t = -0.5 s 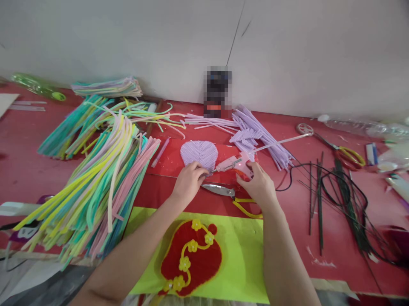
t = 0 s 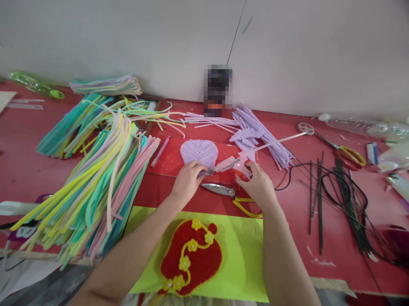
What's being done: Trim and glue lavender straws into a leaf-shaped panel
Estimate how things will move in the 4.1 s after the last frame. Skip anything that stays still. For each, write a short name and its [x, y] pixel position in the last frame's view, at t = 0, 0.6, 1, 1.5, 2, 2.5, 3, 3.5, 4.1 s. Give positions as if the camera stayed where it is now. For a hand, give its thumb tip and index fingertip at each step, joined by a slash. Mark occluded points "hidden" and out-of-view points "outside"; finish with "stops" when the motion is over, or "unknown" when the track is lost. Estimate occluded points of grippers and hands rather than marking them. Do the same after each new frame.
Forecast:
pink hot glue gun: [238, 162] [239, 163] [239, 163] [239, 163] [240, 163] [241, 163] [241, 164] [244, 162] [269, 159]
right hand: [236, 175]/[242, 168] [237, 175]/[242, 169] [238, 175]/[242, 169] [239, 175]/[243, 168] [240, 174]/[245, 167] [241, 174]/[245, 167] [242, 174]/[247, 167] [242, 174]/[249, 168] [255, 164]/[269, 165]

